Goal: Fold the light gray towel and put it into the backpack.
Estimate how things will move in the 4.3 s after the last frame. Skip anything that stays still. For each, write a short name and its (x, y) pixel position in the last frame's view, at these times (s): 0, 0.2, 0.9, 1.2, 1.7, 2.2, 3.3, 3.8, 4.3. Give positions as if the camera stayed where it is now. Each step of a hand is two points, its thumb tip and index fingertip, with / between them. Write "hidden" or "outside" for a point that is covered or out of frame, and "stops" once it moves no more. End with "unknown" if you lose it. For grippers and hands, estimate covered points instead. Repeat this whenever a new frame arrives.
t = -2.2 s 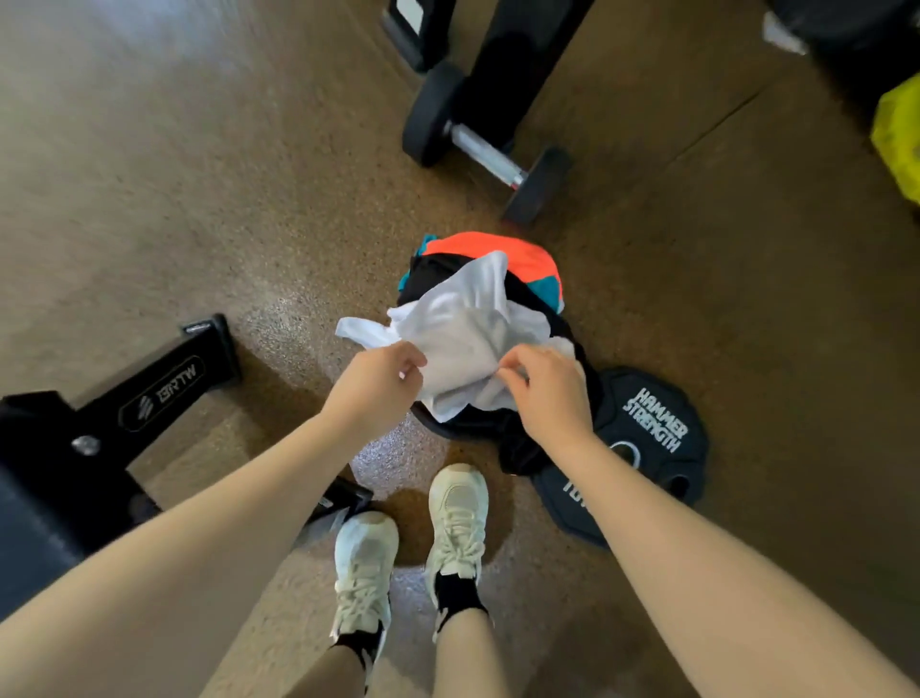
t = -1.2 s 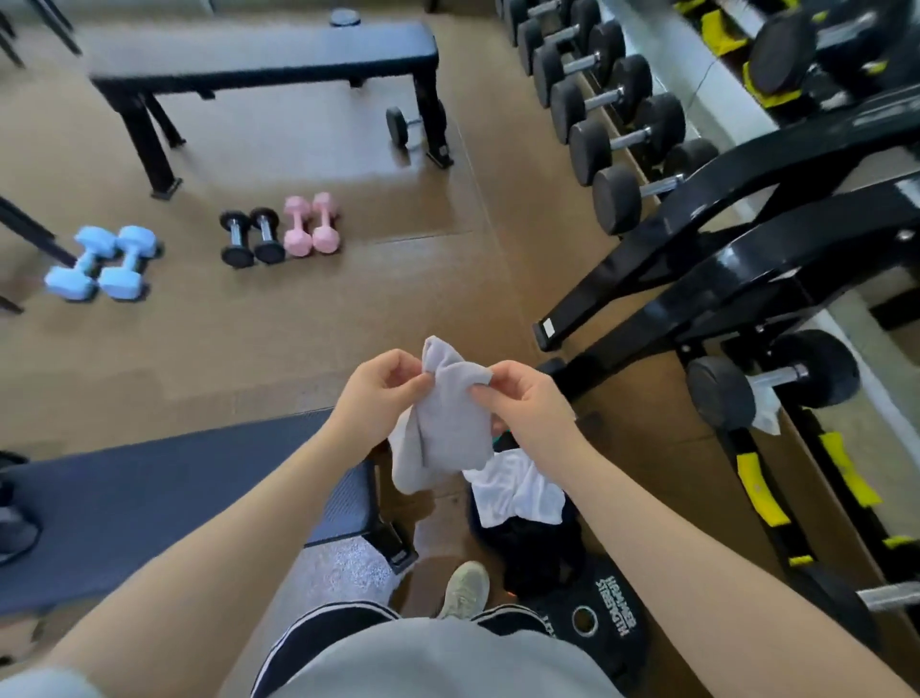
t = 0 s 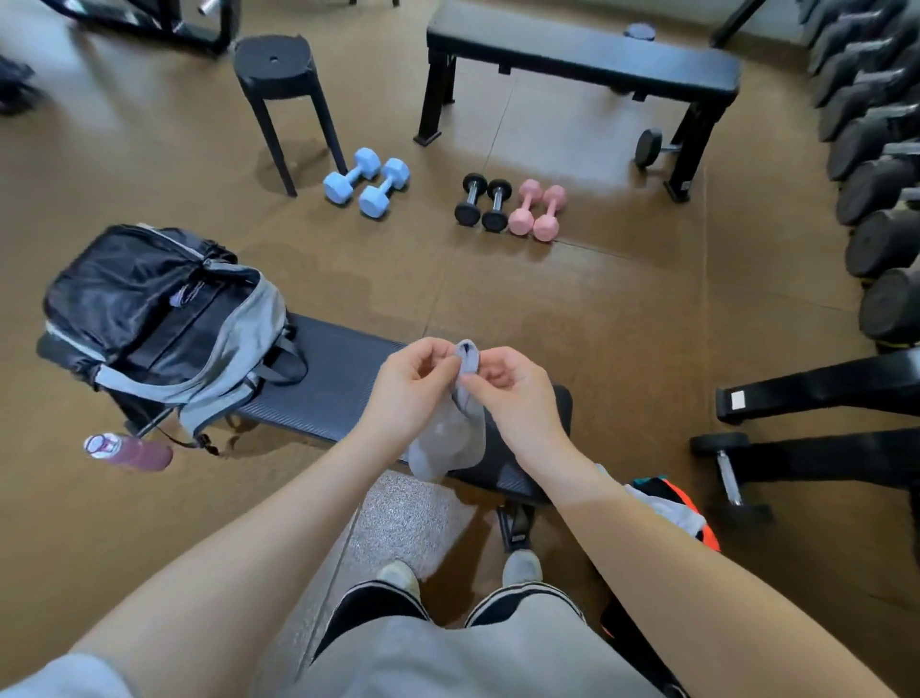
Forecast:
light gray towel: (451, 425) (480, 429) (386, 471) (409, 463) (434, 418) (424, 425) (385, 417) (381, 391) (400, 392)
left hand: (453, 357)/(464, 365) (453, 355)/(464, 369) (324, 439)/(326, 448) (351, 382)/(352, 388) (402, 339)/(402, 339) (364, 377)/(365, 370) (297, 399)/(294, 388) (467, 398)/(470, 397) (484, 406)/(486, 364)
right hand: (462, 374)/(464, 367) (499, 383)/(497, 384) (457, 459)/(455, 467) (467, 401)/(466, 410) (486, 351)/(486, 354) (367, 417)/(371, 400) (355, 344)/(352, 328) (513, 402)/(513, 392) (509, 383)/(512, 394)

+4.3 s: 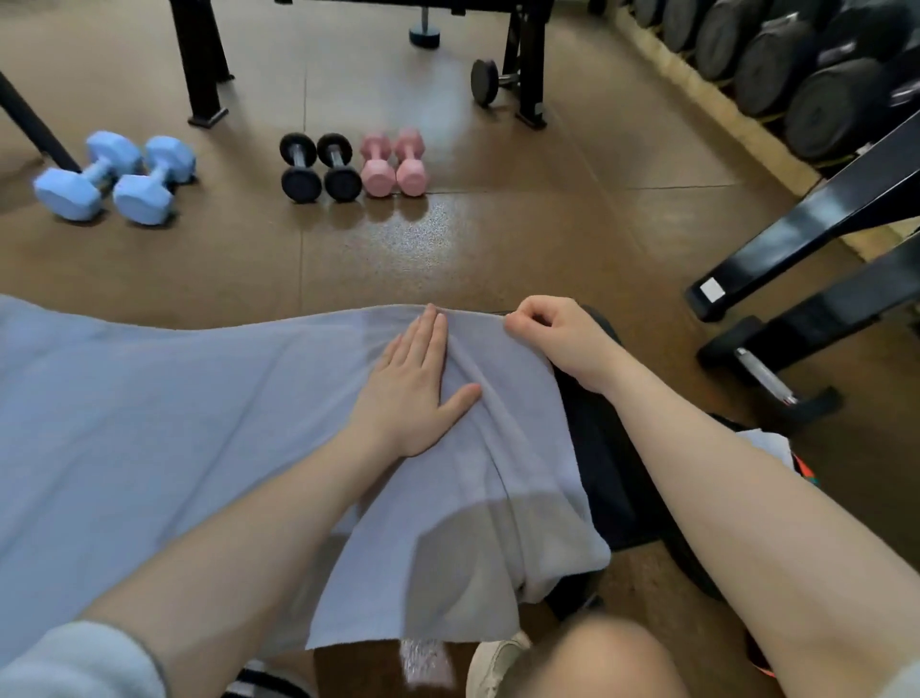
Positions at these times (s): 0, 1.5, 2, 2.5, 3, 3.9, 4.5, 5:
light gray towel: (266, 439) (308, 451) (295, 473) (299, 489) (280, 487) (265, 506) (394, 438) (412, 437)
left hand: (477, 384)/(438, 309) (524, 469)/(502, 377) (434, 457)/(418, 383) outside outside (37, 511)/(45, 527) (551, 433)/(551, 451) (587, 469)/(591, 486)
right hand: (503, 320)/(521, 336) (574, 401)/(595, 355) (481, 381)/(498, 332) (10, 469)/outside (105, 328)/(103, 325) (231, 276)/(216, 292) (516, 294)/(514, 291) (530, 295)/(534, 286)

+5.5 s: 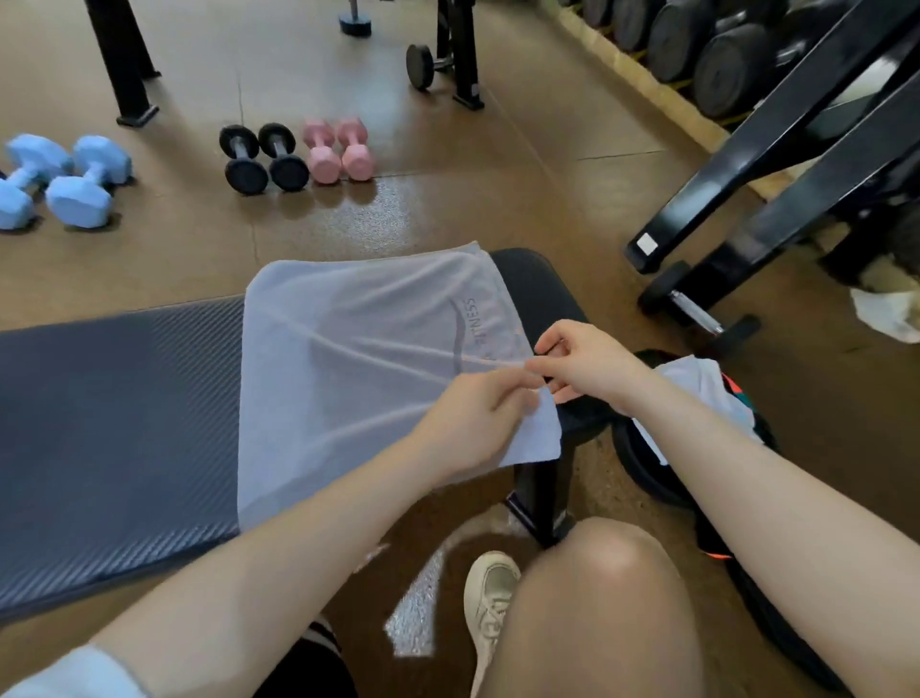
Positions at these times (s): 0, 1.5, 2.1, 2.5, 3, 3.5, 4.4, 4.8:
light gray towel: (385, 367) (405, 377) (388, 376) (375, 389) (387, 385) (391, 381) (364, 361) (371, 359)
left hand: (524, 387)/(546, 382) (350, 329)/(301, 294) (346, 507)/(333, 505) (314, 516)/(288, 526) (355, 348)/(329, 297) (349, 337)/(322, 314) (312, 458)/(337, 421) (266, 448)/(273, 390)
right hand: (522, 359)/(533, 353) (483, 253)/(489, 245) (538, 370)/(545, 379) (526, 371)/(543, 360) (381, 299)/(381, 262) (478, 333)/(479, 280) (522, 439)/(505, 421) (518, 393)/(514, 338)

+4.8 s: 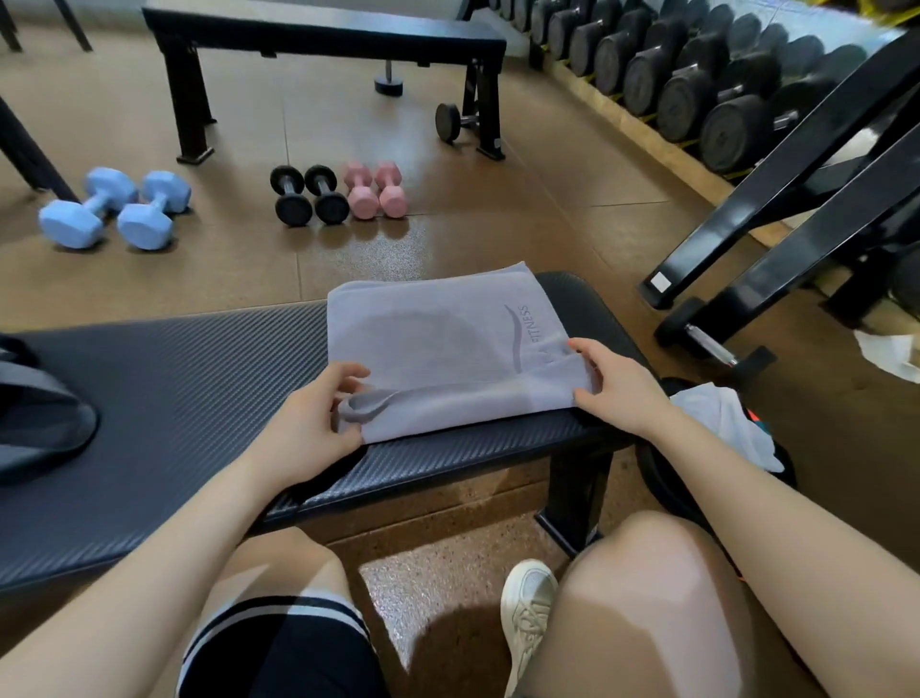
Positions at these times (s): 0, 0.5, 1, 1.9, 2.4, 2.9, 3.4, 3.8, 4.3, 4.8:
light gray towel: (448, 353) (450, 385) (443, 356) (442, 358) (432, 359) (439, 342) (405, 358) (404, 356) (402, 361) (391, 362)
left hand: (363, 422)/(369, 373) (357, 380)/(358, 387) (326, 286)/(329, 294) (430, 370)/(380, 308) (489, 366)/(470, 321) (470, 304)/(475, 304) (482, 341)/(422, 316) (423, 361)/(405, 332) (345, 390)/(321, 422) (393, 409)/(396, 398)
right hand: (573, 390)/(567, 343) (572, 387)/(580, 384) (532, 290)/(534, 301) (505, 339)/(520, 304) (532, 338)/(546, 334) (497, 298)/(485, 288) (453, 329)/(417, 297) (452, 365)/(403, 313) (423, 400)/(392, 318) (436, 337)/(399, 280)

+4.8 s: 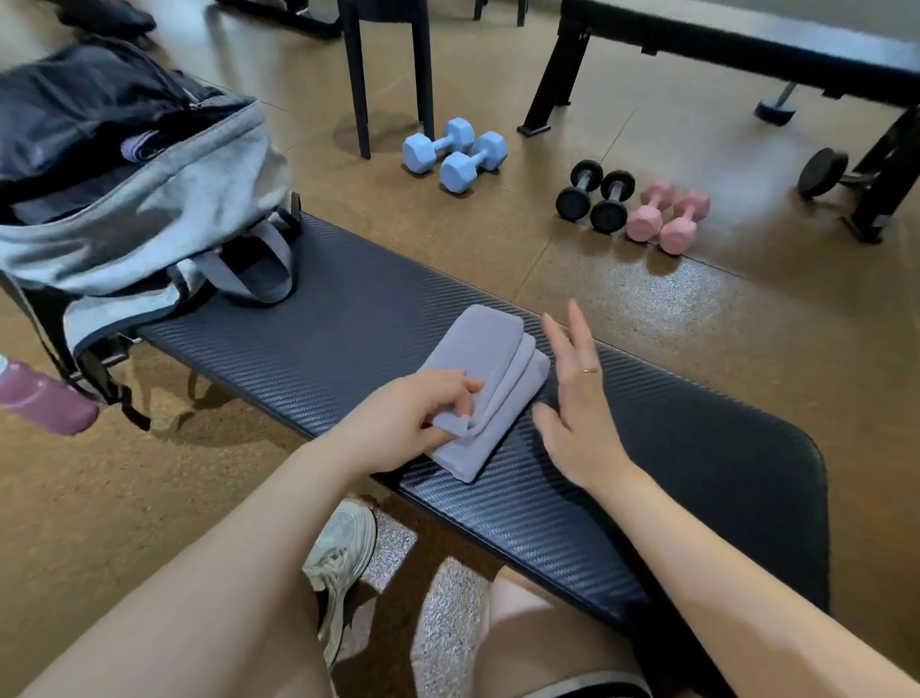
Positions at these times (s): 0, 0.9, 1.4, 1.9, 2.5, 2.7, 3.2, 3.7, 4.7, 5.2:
light gray towel: (482, 386) (458, 384) (163, 258) outside (35, 139) (13, 136) (34, 155) (21, 135) hidden hidden
black and gray backpack: (129, 187) (129, 187) (129, 187) (89, 187) (114, 192) (106, 184) (85, 165) (86, 169) (77, 171) (77, 171)
left hand: (453, 428)/(460, 420) (400, 467)/(400, 396) (220, 264)/(205, 233) (10, 83)/(30, 85) outside/(10, 97) outside/(7, 92) outside outside (594, 310)/(608, 310) outside
right hand: (537, 393)/(540, 315) (457, 437)/(438, 394) (241, 242)/(233, 228) (56, 23)/(86, 41) (87, 133)/(103, 159) (74, 132)/(105, 143) (96, 211)/(105, 181) (96, 189)/(99, 170) (646, 366)/(639, 364) outside

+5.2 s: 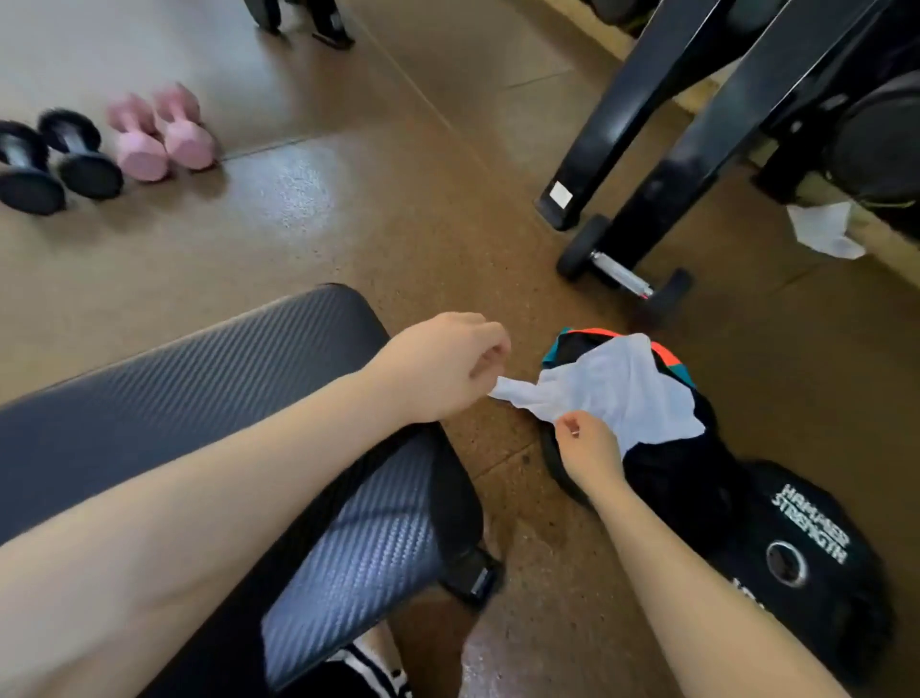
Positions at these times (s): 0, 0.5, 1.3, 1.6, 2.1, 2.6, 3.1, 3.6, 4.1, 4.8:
white towel: (618, 391) (619, 392) (442, 310) outside outside outside outside outside outside outside
left hand: (497, 357)/(505, 347) (515, 362)/(513, 364) (448, 207)/(422, 233) outside outside outside outside unknown
right hand: (565, 419)/(556, 436) (567, 436)/(568, 417) (411, 210)/(449, 157) outside (19, 387)/outside outside outside outside outside outside

